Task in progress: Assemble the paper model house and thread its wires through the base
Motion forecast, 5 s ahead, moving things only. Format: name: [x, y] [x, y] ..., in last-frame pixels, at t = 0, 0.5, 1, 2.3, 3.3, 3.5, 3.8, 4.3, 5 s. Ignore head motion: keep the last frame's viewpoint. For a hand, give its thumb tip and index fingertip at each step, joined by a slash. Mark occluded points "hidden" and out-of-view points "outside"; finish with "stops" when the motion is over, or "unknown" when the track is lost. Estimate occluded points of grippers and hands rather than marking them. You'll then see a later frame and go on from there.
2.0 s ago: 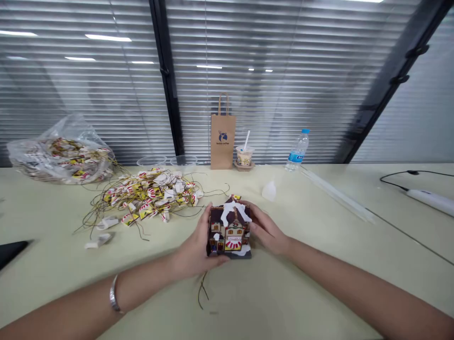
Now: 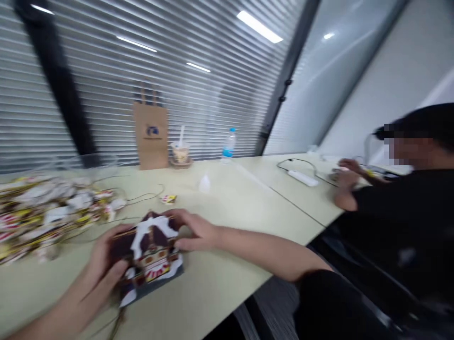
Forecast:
right hand: [175, 253]/[165, 216] [168, 247]/[166, 213] [169, 237]/[171, 217] [104, 206]/[95, 209] [164, 253]/[165, 222] [164, 261]/[166, 222] [164, 258]/[165, 221] [164, 253]/[168, 211] [168, 246]/[168, 210]

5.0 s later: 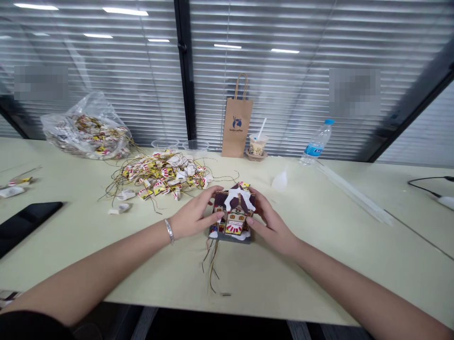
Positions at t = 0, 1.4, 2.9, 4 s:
left hand: [223, 214]/[224, 188] [219, 209]/[219, 190] [222, 206]/[220, 202] [222, 207]/[218, 203]
right hand: [246, 215]/[246, 187] [249, 206]/[243, 192] [248, 206]/[240, 201] [248, 207]/[241, 201]

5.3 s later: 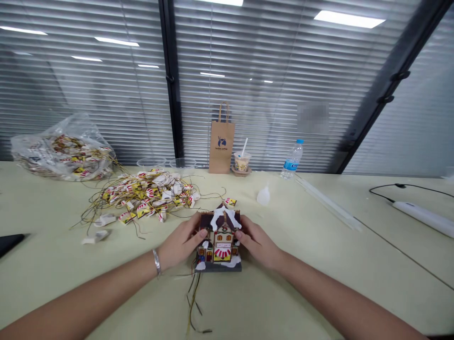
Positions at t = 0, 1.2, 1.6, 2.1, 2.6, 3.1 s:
snowy model house with striped awning: [220, 240] [230, 225] [230, 222] [215, 212] [218, 215] [219, 215]
left hand: [209, 229]/[212, 220] [214, 227]/[216, 216] [211, 232]/[215, 214] [199, 206]/[217, 216] [202, 207]/[219, 218] [204, 206]/[212, 230]
right hand: [234, 229]/[228, 224] [242, 207]/[229, 214] [243, 206]/[229, 212] [235, 222]/[231, 229] [230, 228]/[231, 230] [230, 229]/[234, 232]

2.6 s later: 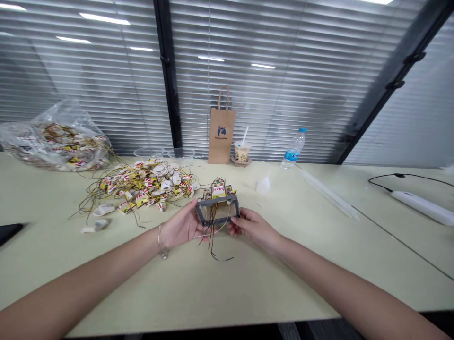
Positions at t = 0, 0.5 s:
left hand: [201, 196]/[218, 207] [202, 196]/[211, 219]

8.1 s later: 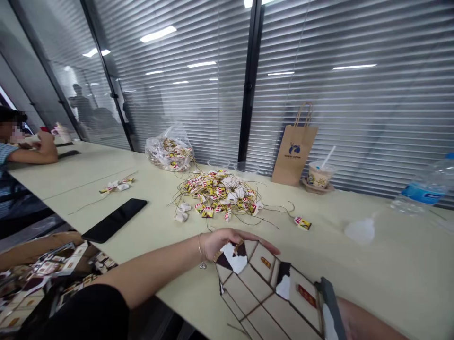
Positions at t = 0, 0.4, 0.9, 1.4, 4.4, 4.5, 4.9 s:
model house with open storefront: [273, 295] [274, 246] [266, 239] [270, 245] [288, 265] [290, 269] [300, 278]
small striped storefront piece with wires: [303, 223] [303, 223] [303, 223] [309, 223] hidden outside [356, 222]
left hand: [247, 240]/[275, 252] [247, 205]/[261, 215] [262, 238]/[259, 209] [265, 241]/[261, 211] [263, 240]/[261, 243] [264, 247]/[262, 249] [267, 256]/[269, 260]
right hand: [277, 286]/[277, 310] [289, 247]/[296, 256] [318, 228]/[307, 223] [317, 229]/[315, 229] unknown

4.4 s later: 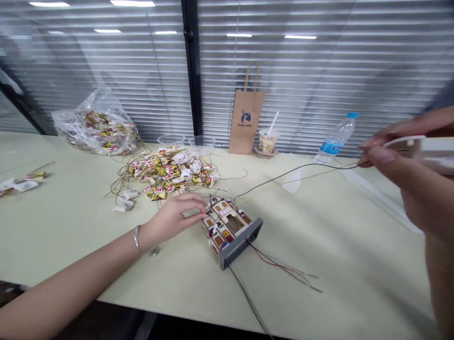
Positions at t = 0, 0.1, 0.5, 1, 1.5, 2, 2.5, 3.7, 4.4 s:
model house with open storefront: [231, 230] [233, 233] [240, 238] [236, 241] [227, 239] [215, 236] [213, 236] [208, 233] [208, 237]
small striped storefront piece with wires: hidden [418, 151] [280, 178] [259, 201] [260, 205] [247, 221] [246, 221] [243, 224] [242, 223]
left hand: [208, 214]/[207, 217] [209, 219]/[208, 222] [212, 227]/[214, 231] [211, 231]/[212, 236] [205, 221]/[205, 223] [202, 213]/[200, 217] [198, 216]/[198, 216] [197, 207]/[195, 212] [193, 209]/[199, 213]

